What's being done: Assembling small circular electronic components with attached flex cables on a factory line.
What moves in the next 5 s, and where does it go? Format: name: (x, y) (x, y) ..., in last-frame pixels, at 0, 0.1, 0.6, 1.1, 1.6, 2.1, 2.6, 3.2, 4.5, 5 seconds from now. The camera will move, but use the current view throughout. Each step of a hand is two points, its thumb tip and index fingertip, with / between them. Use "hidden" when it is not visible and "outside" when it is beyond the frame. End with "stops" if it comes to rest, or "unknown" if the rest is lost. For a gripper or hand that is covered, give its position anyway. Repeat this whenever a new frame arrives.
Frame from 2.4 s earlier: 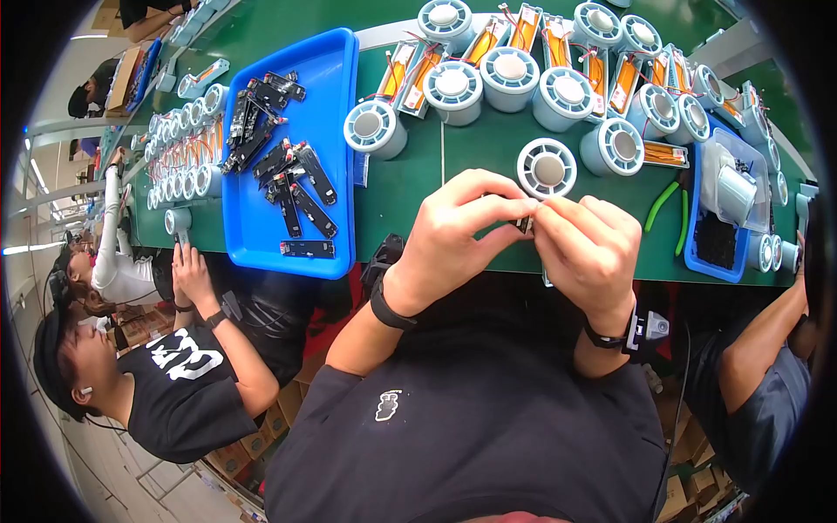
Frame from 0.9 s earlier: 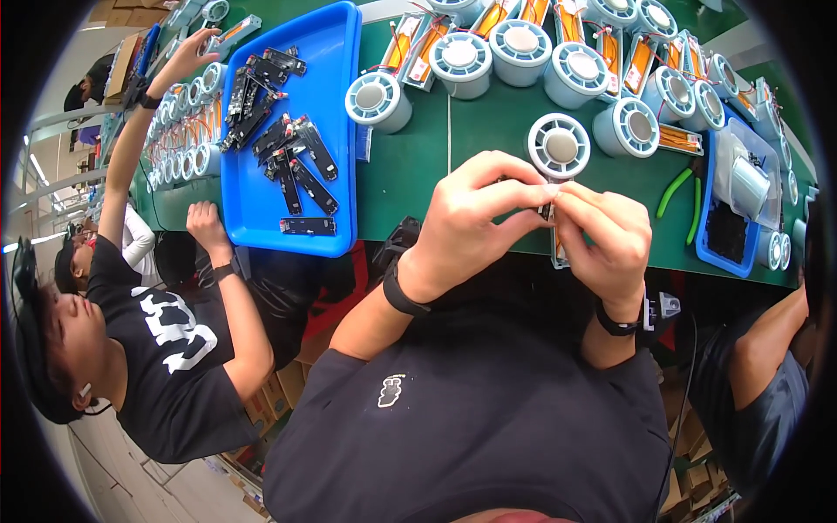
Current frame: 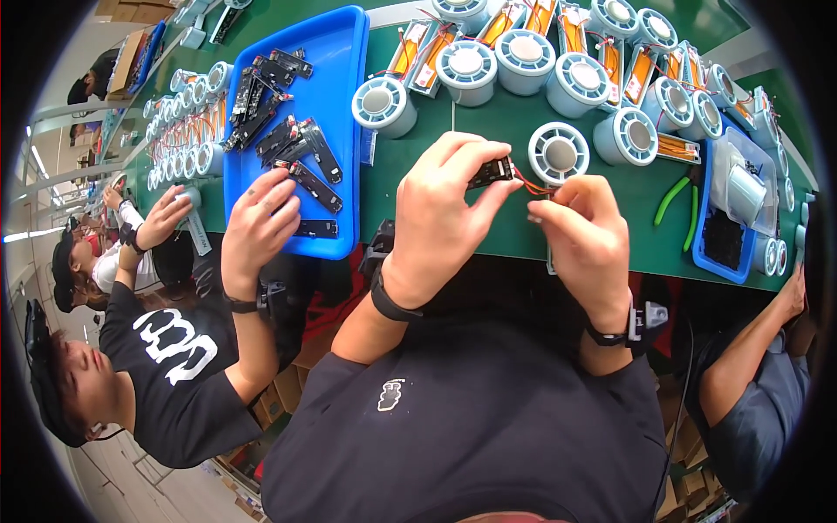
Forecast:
black circuit board strip: (490, 173) (499, 187) (534, 208) (535, 211) (521, 201) (600, 203) (604, 198) (599, 199) (595, 214) (600, 231)
left hand: (508, 183)/(501, 148) (510, 202)/(509, 167) (539, 234)/(544, 196) (538, 229)/(544, 199) (533, 218)/(535, 198) (566, 192)/(594, 164) (577, 210)/(573, 200) (562, 193)/(561, 185) (555, 201)/(558, 197) (529, 198)/(533, 196)
right hand: (547, 212)/(541, 202) (561, 212)/(558, 203) (559, 207)/(553, 192) (557, 206)/(565, 206) (571, 208)/(586, 212) (618, 223)/(613, 211) (610, 212)/(613, 198) (597, 213)/(594, 181) (601, 226)/(591, 195) (629, 214)/(603, 194)

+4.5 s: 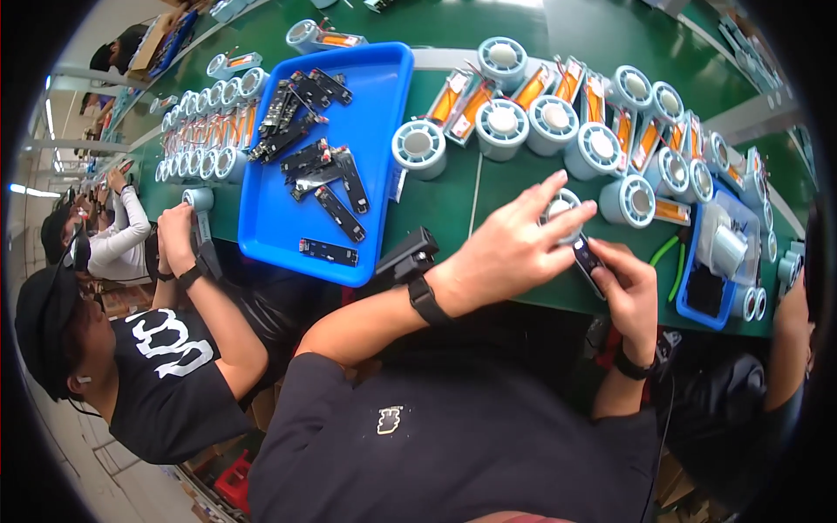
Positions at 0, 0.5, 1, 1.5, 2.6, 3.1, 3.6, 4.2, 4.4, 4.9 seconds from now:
light blue handheld fan body: (568, 225) (567, 232) outside (681, 50) stops
black circuit board strip: (588, 261) (598, 277) (534, 15) (694, 78) stops
light blue handheld fan body: (314, 37) (314, 37) (314, 37) (355, 1) (434, 58) stops
light blue handheld fan body: (226, 64) (226, 64) (226, 64) (226, 64) outside (566, 225) stops
left hand: (557, 249)/(561, 246) (540, 246)/(546, 245) (501, 21)/(497, 13) outside (333, 8)/outside (544, 282)/(562, 279) (349, 168)/(340, 145) (354, 163)/(349, 148) (362, 162)/(352, 147) (363, 163)/(352, 149)
right hand: (594, 273)/(587, 245) (621, 263)/(598, 245) (627, 254)/(604, 250) (621, 251)/(602, 250) (621, 253)/(603, 254) (628, 257)/(609, 256) (617, 256)/(599, 254) unknown

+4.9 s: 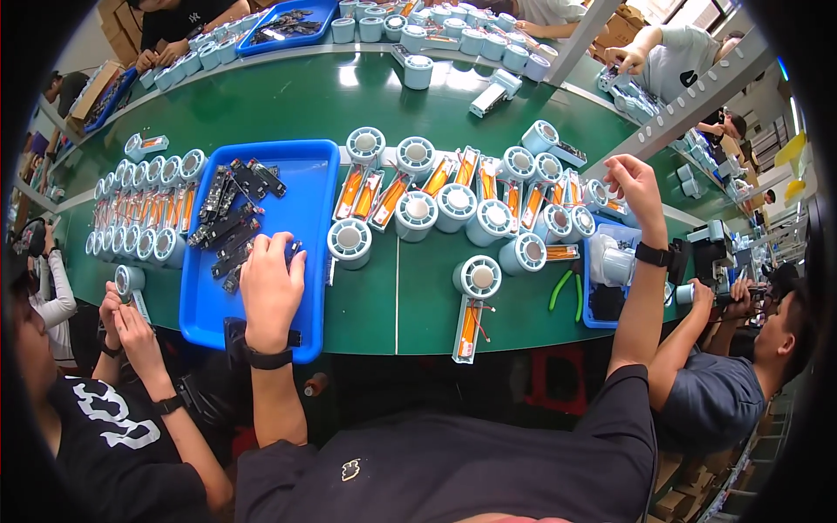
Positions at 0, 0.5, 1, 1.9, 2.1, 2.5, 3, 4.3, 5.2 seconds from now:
light blue handheld fan body: (476, 288) (476, 288) (476, 288) (476, 288) (476, 288) (476, 288) (475, 281) (302, 172) (302, 172)
black circuit board strip: (293, 248) (293, 247) (292, 251) (287, 255) (295, 248) (295, 256) (292, 280) (292, 280) hidden
light blue handheld fan body: hidden hidden hidden hidden hidden (716, 176) (657, 218) (518, 283) (520, 281)
black circuit board strip: hidden hidden hidden hidden hidden hidden (638, 272) (509, 335) (511, 332)
pile of black circuit boards: (233, 212) (233, 212) (233, 212) (233, 212) (233, 212) (233, 212) (233, 212) (233, 212) (238, 253)
left hand: (297, 253)/(287, 240) (301, 254)/(291, 240) (302, 257)/(292, 243) (297, 256)/(287, 243) (305, 250)/(295, 237) (306, 252)/(294, 239) (489, 326)/(464, 250) (309, 238)/(267, 171) (264, 228)/(254, 191)
right hand: (612, 159)/(604, 164) (606, 166)/(599, 169) (629, 174)/(621, 181) (636, 106)/(620, 103) (662, 119)/(645, 111) (721, 183)/(706, 174) (662, 271)/(631, 259) (524, 327)/(500, 310) (527, 322)/(504, 310)

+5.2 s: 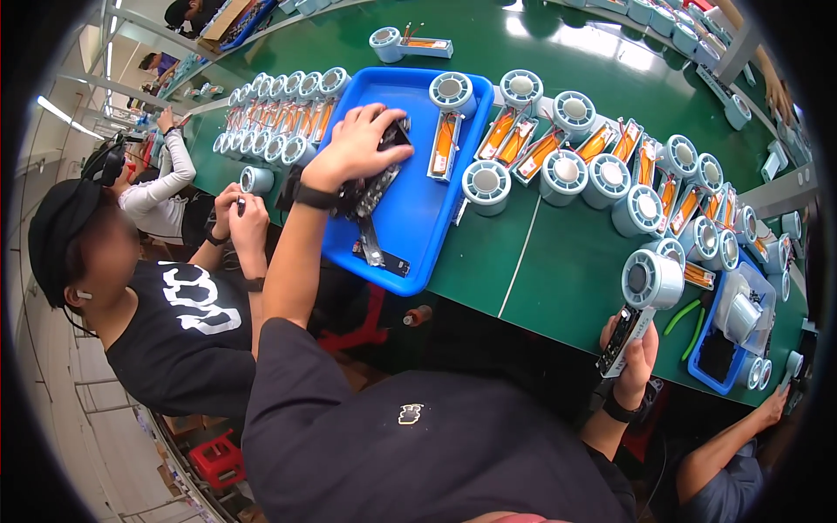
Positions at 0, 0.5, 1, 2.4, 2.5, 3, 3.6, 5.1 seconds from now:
light blue handheld fan body: (647, 290) (648, 289) (647, 288) (565, 251) (564, 256) (592, 264) (583, 262) (574, 258)
black circuit board strip: (617, 341) (618, 340) (616, 338) (561, 306) (565, 309) (586, 300) (573, 307) (565, 309)
pile of black circuit boards: (370, 170) (355, 195) stops
light blue handheld fan body: (398, 46) (414, 42) (407, 58) (409, 142) stops
green-handled cutting pliers: (691, 319) (691, 319) (691, 319) (691, 319) (691, 319) (691, 319) (660, 326) (650, 313)
left hand: (404, 152)/(400, 114) (421, 55)/(423, 29) (406, 48)/(381, 44) (534, 317)/(542, 254) (546, 323)/(553, 258) (565, 314)/(569, 251) (563, 327)/(557, 274) (550, 353)/(563, 309)
right hand: (636, 339)/(621, 314) (636, 339)/(620, 314) (634, 342)/(617, 316) (587, 280)/(567, 286) (583, 279)/(568, 287) (591, 293)/(598, 309) (633, 339)/(663, 320) (640, 315)/(657, 310)

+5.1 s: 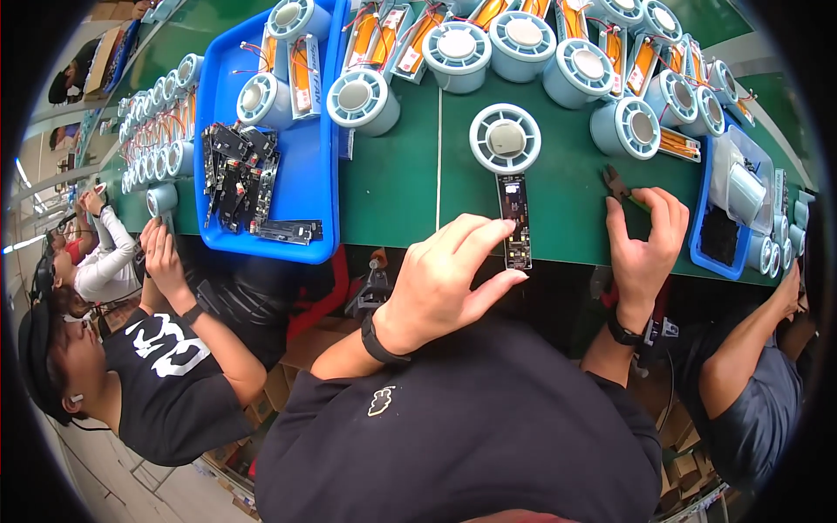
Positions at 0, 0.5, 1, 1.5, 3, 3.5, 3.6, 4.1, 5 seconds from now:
left hand: (516, 275)/(514, 221) (505, 267)/(522, 239) (499, 263)/(522, 234) (490, 256)/(506, 240) (501, 199)/(493, 150) (496, 224)/(473, 230) (505, 238)/(477, 237) (501, 254)/(456, 267) (514, 222)/(482, 222)

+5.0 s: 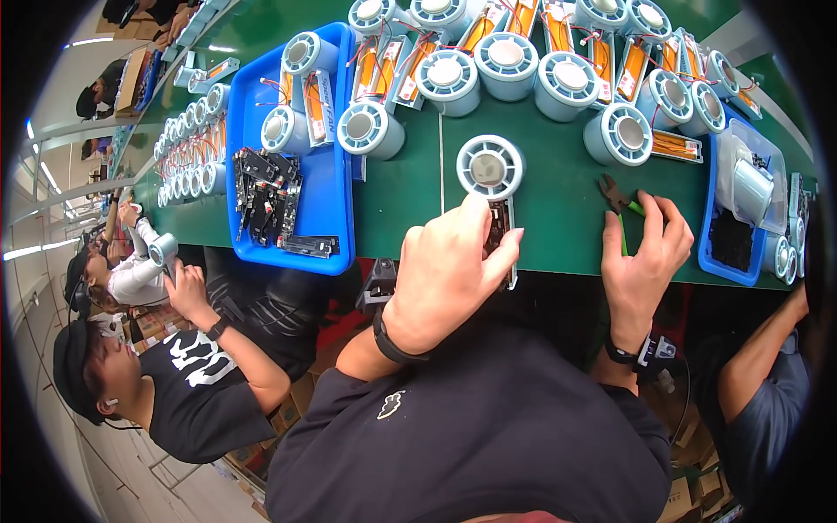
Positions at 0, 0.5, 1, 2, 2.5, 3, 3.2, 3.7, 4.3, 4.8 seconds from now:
light blue handheld fan body: (493, 180) (501, 185) (506, 195) (497, 180) stops
black circuit board strip: (498, 235) (493, 243) (491, 264) (470, 245) (496, 282) (500, 281) (509, 281) (503, 278) (503, 277) (515, 276)
green-handled cutting pliers: (624, 212) (622, 211) (579, 243) (572, 256) (638, 232) (580, 266) (580, 259) (580, 251) stops
left hand: (511, 233)/(480, 235) (501, 242)/(474, 239) (499, 251)/(485, 218) (488, 250)/(486, 227) (496, 240)/(515, 230) (490, 234)/(526, 231) (497, 235)/(533, 223) (496, 231)/(534, 221) (495, 229)/(532, 221) (497, 225)/(528, 232)
right hand: (615, 217)/(643, 191) (619, 219)/(640, 198) (575, 257)/(588, 227) (551, 245)/(572, 238) (602, 215)/(644, 182) (571, 265)/(583, 221) (577, 263)/(587, 222) (575, 257)/(588, 221) (583, 248)/(586, 218) (585, 247)/(588, 217)

